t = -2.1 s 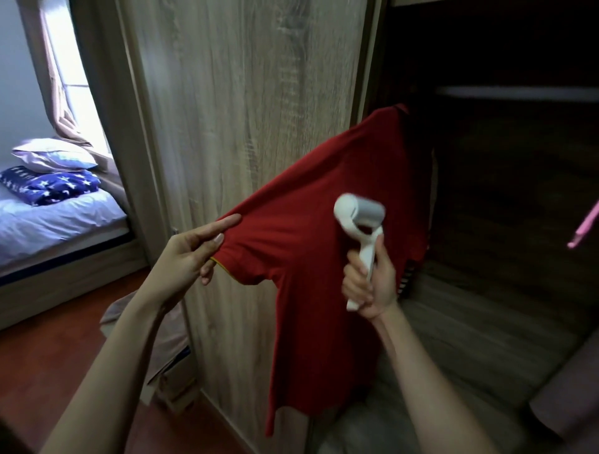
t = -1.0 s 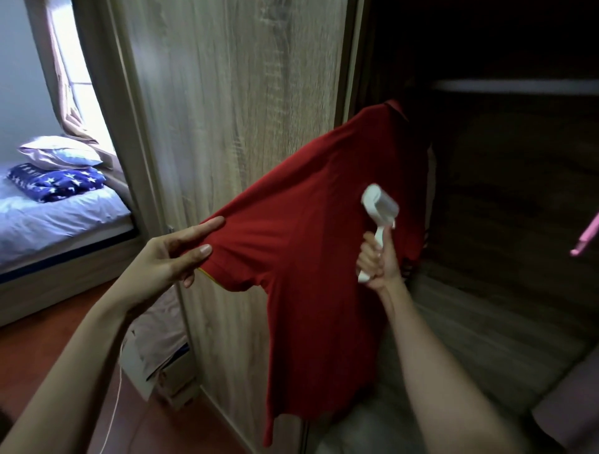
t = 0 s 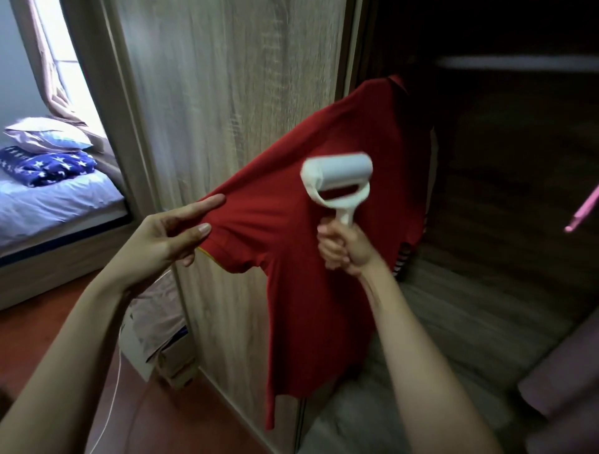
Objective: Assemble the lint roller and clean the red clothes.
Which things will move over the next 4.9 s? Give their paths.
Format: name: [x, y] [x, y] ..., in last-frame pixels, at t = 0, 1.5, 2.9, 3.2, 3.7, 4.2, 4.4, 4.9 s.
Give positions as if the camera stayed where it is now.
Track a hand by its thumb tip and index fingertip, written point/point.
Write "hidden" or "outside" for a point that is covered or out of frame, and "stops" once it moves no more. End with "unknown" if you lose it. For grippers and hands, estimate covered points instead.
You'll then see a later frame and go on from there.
white lint roller: [339, 187] [310, 271] [359, 154] [353, 236] [357, 269] [349, 282] [342, 294] [314, 298]
red polo shirt with yellow trim: [328, 239] [320, 230] [315, 233] [323, 231] [327, 228] [331, 226] [333, 228] [329, 232]
left hand: [217, 227]/[224, 198] [202, 234]/[220, 207] [199, 229]/[218, 201] [201, 231]/[222, 204] [207, 230]/[223, 204] [209, 234]/[225, 208] stops
right hand: [312, 232]/[338, 241] [302, 307]/[306, 320] [329, 199]/[359, 213] [339, 272]/[360, 278] [347, 296]/[364, 302] [337, 311]/[352, 314] [330, 326]/[348, 329] [300, 330]/[313, 342]

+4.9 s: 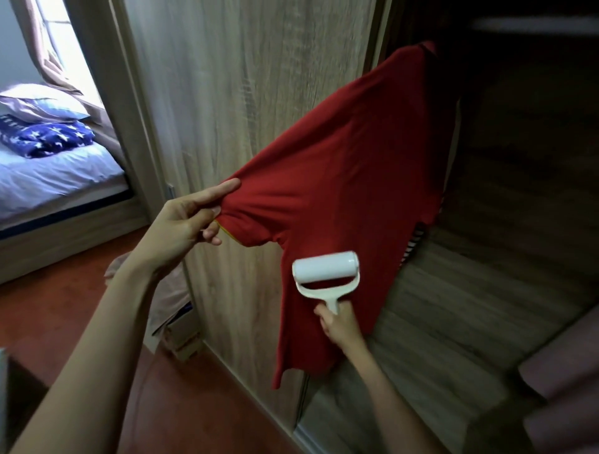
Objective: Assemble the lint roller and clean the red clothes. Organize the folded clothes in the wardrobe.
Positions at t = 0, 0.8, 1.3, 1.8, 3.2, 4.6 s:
white lint roller: [327, 279] [393, 299] [439, 344] outside hidden hidden
red polo shirt with yellow trim: [348, 211] [348, 201] [376, 218] outside stops
left hand: [217, 212]/[237, 185] [260, 267]/[280, 241] [339, 319]/[351, 298] [400, 426]/[417, 406] unknown
right hand: [312, 310]/[326, 322] [367, 328]/[375, 342] [412, 370]/[420, 389] outside unknown

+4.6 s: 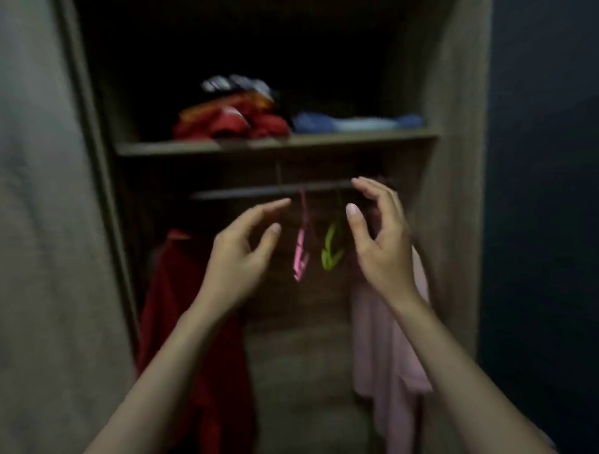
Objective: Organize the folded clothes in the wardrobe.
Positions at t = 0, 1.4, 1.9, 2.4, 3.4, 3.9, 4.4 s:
black and white patterned folded garment: [237, 87] [227, 65] [234, 67] [244, 88] [254, 61] [284, 72] [279, 106]
left hand: [276, 227]/[287, 203] [216, 71]/[222, 59] [242, 82]/[233, 62] [239, 58]/[192, 51] [251, 61]/[245, 22] [282, 60]/[275, 25] [279, 103]/[260, 51]
right hand: [354, 208]/[356, 186] [252, 68]/[251, 56] [267, 63]/[252, 64] [256, 83]/[268, 63] [281, 55]/[287, 37] [317, 63]/[320, 38] [297, 102]/[304, 73]

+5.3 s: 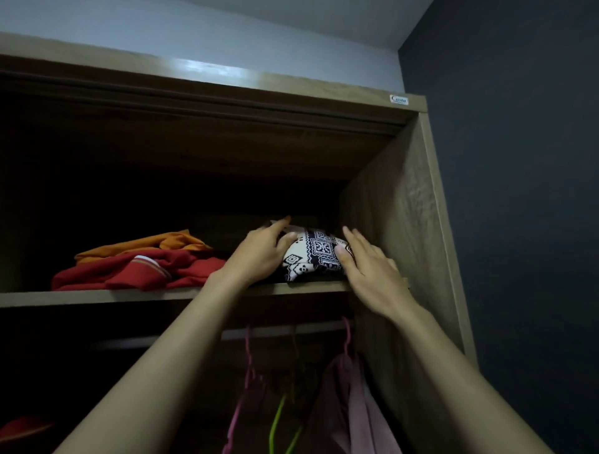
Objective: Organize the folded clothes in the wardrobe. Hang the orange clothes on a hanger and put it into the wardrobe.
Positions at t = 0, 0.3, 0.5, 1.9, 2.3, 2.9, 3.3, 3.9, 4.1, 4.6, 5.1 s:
orange shirt: [145, 245] [145, 245] [145, 245] [159, 239] [160, 237] [165, 205] [153, 239] [142, 248] [141, 252] [136, 212] outside
left hand: [295, 233]/[289, 212] [305, 262]/[300, 226] [295, 261]/[287, 225] [105, 233]/[120, 236] [115, 229]/[124, 236] [107, 195]/[120, 190] [77, 246]/[91, 232] [48, 223]/[74, 213] [91, 257]/[105, 230] [67, 192]/[80, 168] unknown
right hand: [339, 246]/[343, 225] [337, 256]/[339, 235] [324, 259]/[329, 229] [155, 240]/[170, 233] [158, 246]/[170, 234] [176, 212]/[172, 210] [152, 246]/[164, 236] [150, 200]/[162, 238] [142, 226]/[144, 230] [135, 185]/[134, 173] outside

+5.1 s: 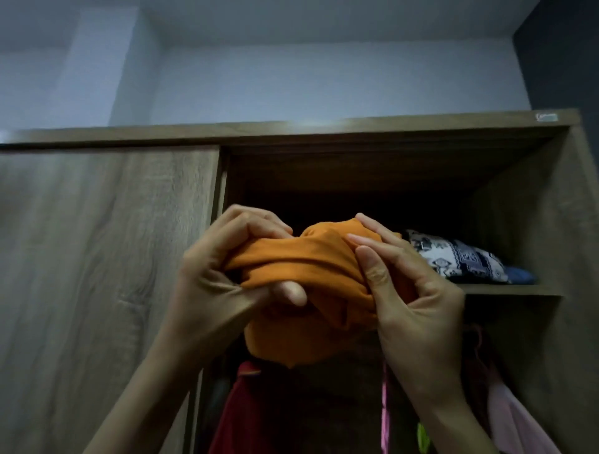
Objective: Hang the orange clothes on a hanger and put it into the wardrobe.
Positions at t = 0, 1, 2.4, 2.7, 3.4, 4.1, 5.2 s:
orange shirt: [314, 286] outside outside outside outside outside outside
left hand: [310, 278]/[292, 247] outside outside outside outside outside outside
right hand: [361, 257]/[348, 241] outside unknown

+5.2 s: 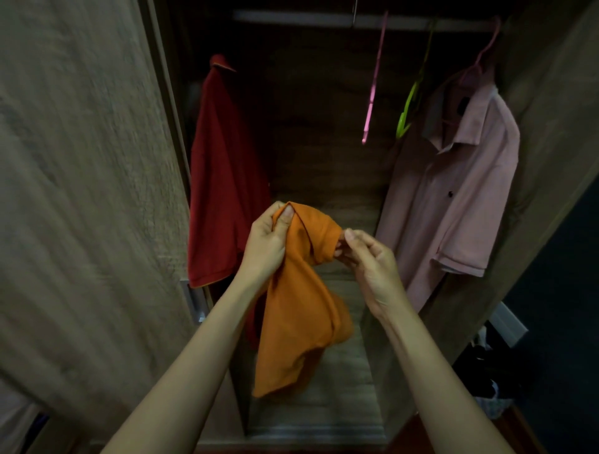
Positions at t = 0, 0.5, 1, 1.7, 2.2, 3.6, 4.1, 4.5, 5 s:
orange shirt: [299, 300] [306, 316] [305, 307] [327, 304] [347, 319] hidden hidden hidden [274, 292]
pink plastic hanger: [373, 89] [373, 89] [373, 89] [373, 89] [373, 89] [379, 68] [378, 66] [358, 207] [368, 278]
left hand: [291, 206]/[297, 227] [302, 200]/[319, 202] [298, 189]/[304, 210] [310, 214]/[309, 221] [317, 257]/[315, 242] unknown
right hand: [343, 232]/[333, 236] [353, 243]/[346, 234] [330, 255]/[334, 232] [364, 204]/[351, 222] [369, 207]/[365, 231] [370, 90]/[378, 81] [364, 89]/[361, 96] [370, 203]/[357, 218] [382, 272]/[395, 303]

